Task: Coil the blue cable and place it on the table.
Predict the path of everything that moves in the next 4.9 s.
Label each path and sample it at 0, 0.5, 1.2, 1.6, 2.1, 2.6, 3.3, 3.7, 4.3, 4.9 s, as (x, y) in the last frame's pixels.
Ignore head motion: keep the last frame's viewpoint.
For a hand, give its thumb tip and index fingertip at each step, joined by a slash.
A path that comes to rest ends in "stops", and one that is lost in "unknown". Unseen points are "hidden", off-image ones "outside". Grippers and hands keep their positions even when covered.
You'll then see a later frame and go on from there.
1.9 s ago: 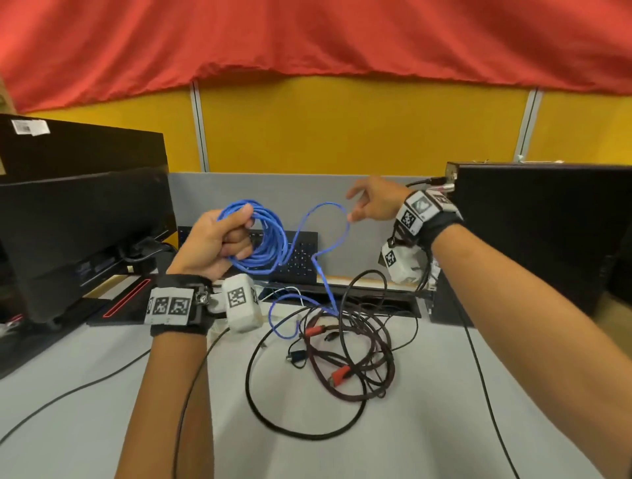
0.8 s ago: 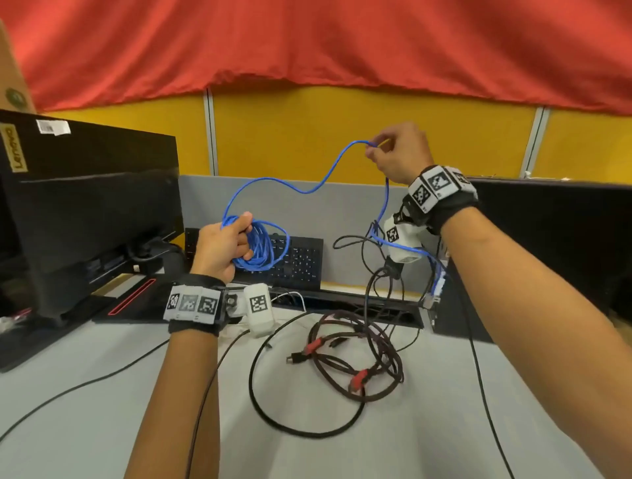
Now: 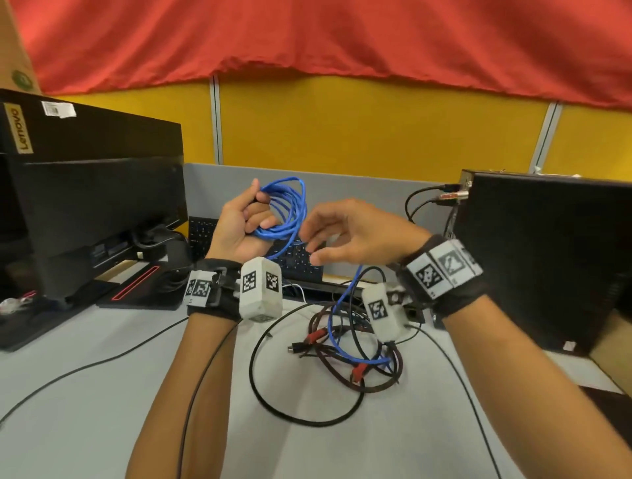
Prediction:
blue network cable: (285, 211) (315, 193) (268, 219) (289, 219) (286, 223) (282, 221) (282, 201) (277, 201) (232, 204) (223, 196)
left hand: (256, 183)/(262, 198) (273, 167)/(287, 183) (237, 191)/(243, 206) (271, 184)/(281, 204) (277, 199)/(279, 221) (267, 193)/(271, 214) (286, 191)/(288, 209) (292, 209)/(282, 220) (242, 198)/(239, 215) (236, 187)/(235, 204)
right hand: (312, 256)/(308, 238) (332, 221)/(324, 232) (367, 227)/(359, 218) (334, 224)/(331, 222) (347, 181)/(341, 207) (327, 205)/(332, 203) (307, 234)/(313, 242) (295, 236)/(301, 238) (341, 256)/(345, 260) (332, 238)/(333, 229)

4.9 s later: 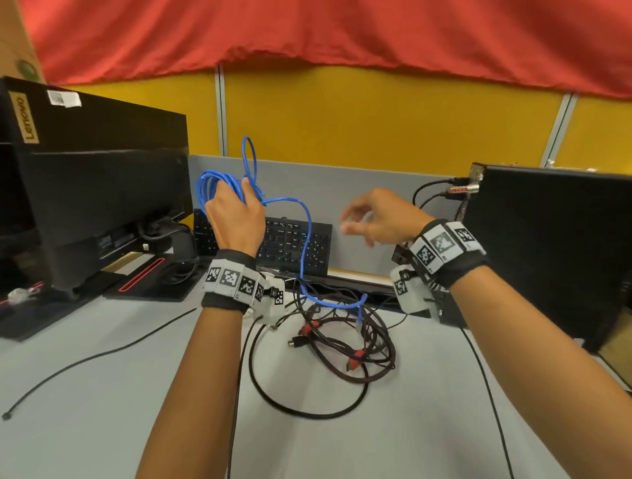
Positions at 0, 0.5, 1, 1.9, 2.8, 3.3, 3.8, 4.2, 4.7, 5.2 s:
blue network cable: (229, 188) (238, 200) (264, 193) (255, 207) (263, 212) (248, 219) (339, 91) outside (296, 84) (310, 100)
left hand: (243, 178)/(242, 196) (227, 182)/(235, 195) (274, 183)/(271, 207) (230, 181)/(232, 195) (266, 188)/(262, 203) (243, 190)/(239, 205) (360, 69)/(335, 78) (297, 7)/(274, 1) (200, 43)/(178, 48) (193, 84)/(180, 96)
right hand: (339, 231)/(340, 222) (371, 192)/(367, 208) (344, 165)/(343, 167) (334, 205)/(342, 218) (362, 198)/(352, 189) (366, 210)/(361, 205) (355, 133)/(355, 123) (355, 139)/(349, 143) (397, 124)/(401, 136) (454, 90)/(445, 101)

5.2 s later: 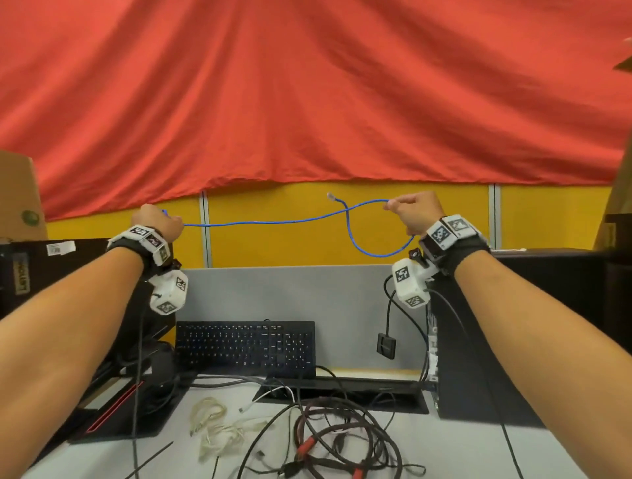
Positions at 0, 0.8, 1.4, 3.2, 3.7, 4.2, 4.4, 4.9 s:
blue network cable: (276, 222) (286, 202) (282, 188) (274, 236) (310, 265) (318, 272) (320, 270) (275, 282)
left hand: (177, 219)/(165, 231) (289, 171)/(283, 176) (295, 184)/(292, 198) (282, 219)/(273, 224) (313, 242)/(319, 252) (341, 284)/(329, 278) (337, 282)/(322, 273) (285, 274)/(276, 276)
right hand: (392, 204)/(387, 211) (296, 229)/(309, 190) (294, 263)/(286, 249) (301, 279)/(318, 302) (350, 228)/(349, 238) (365, 241)/(362, 248) (361, 243)/(354, 253) (352, 240)/(356, 252)

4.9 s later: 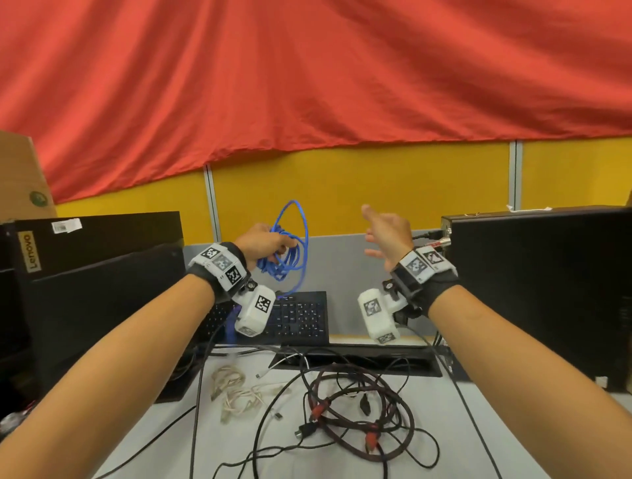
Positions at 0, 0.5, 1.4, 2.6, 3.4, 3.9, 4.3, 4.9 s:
blue network cable: (283, 253) (294, 260) (256, 222) (277, 278) (277, 300) (231, 273) (316, 265) (291, 279)
left hand: (293, 244)/(284, 246) (307, 251)/(297, 255) (243, 193)/(240, 204) (293, 265)/(287, 292) (267, 266)/(268, 285) (250, 261)/(242, 285) (338, 272)/(333, 273) (267, 255)/(276, 270)
right hand: (362, 206)/(367, 219) (342, 222)/(332, 229) (353, 279)/(347, 259) (328, 303)/(318, 306) (424, 260)/(409, 265) (373, 322)/(370, 318) (356, 277)/(347, 277) (376, 307)/(377, 315)

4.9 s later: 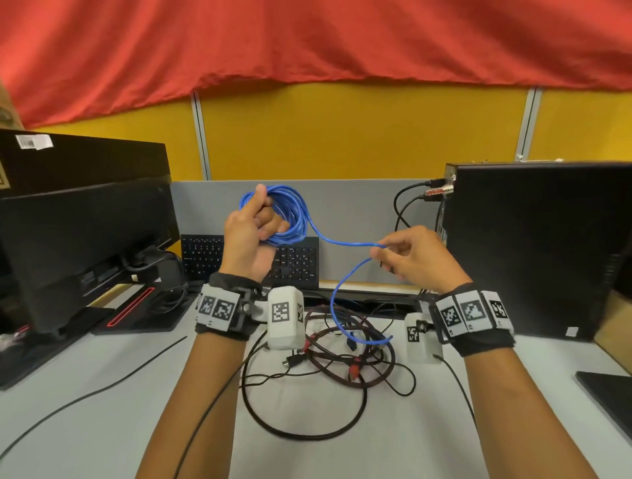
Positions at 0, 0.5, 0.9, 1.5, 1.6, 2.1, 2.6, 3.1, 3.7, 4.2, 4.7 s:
blue network cable: (284, 215) (236, 221) (247, 231) (277, 242) (279, 248) (280, 264) (292, 264) (293, 263) (275, 242) (282, 244) (267, 243)
left hand: (260, 188)/(269, 204) (204, 207)/(212, 217) (227, 209)/(234, 221) (289, 231)/(285, 236) (289, 237)/(282, 244) (293, 268)/(284, 275) (302, 252)/(295, 257) (302, 248)/(297, 256) (273, 228)/(280, 235) (281, 229)/(286, 240) (266, 229)/(264, 243)
right hand: (371, 249)/(370, 257) (375, 217)/(376, 223) (362, 165)/(355, 149) (321, 218)/(317, 216) (322, 211)/(319, 211) (295, 237)/(290, 235) (303, 240)/(298, 246) (302, 238)/(294, 240) (280, 247)/(279, 243) (283, 249)/(280, 246) (308, 232)/(304, 237)

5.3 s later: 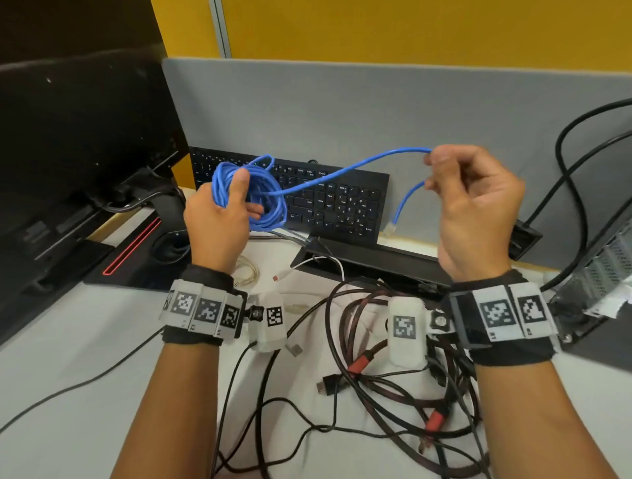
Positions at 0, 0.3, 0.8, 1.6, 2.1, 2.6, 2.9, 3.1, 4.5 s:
blue network cable: (253, 196) (274, 194) (339, 216) (318, 221) (343, 238) (312, 211) (300, 200) (284, 199) (291, 241)
left hand: (240, 167)/(253, 181) (262, 168)/(271, 181) (349, 205)/(349, 190) (309, 180)/(303, 221) (335, 206)/(353, 230) (300, 186)/(312, 198) (293, 171)/(303, 188) (272, 171)/(282, 194) (283, 202)/(280, 240)
right hand: (437, 148)/(433, 155) (430, 172)/(419, 172) (397, 172)/(393, 162) (377, 217)/(376, 193) (380, 141)/(380, 199) (355, 165)/(361, 193) (325, 212)/(332, 212) (343, 220)/(347, 224) (387, 219)/(388, 224)

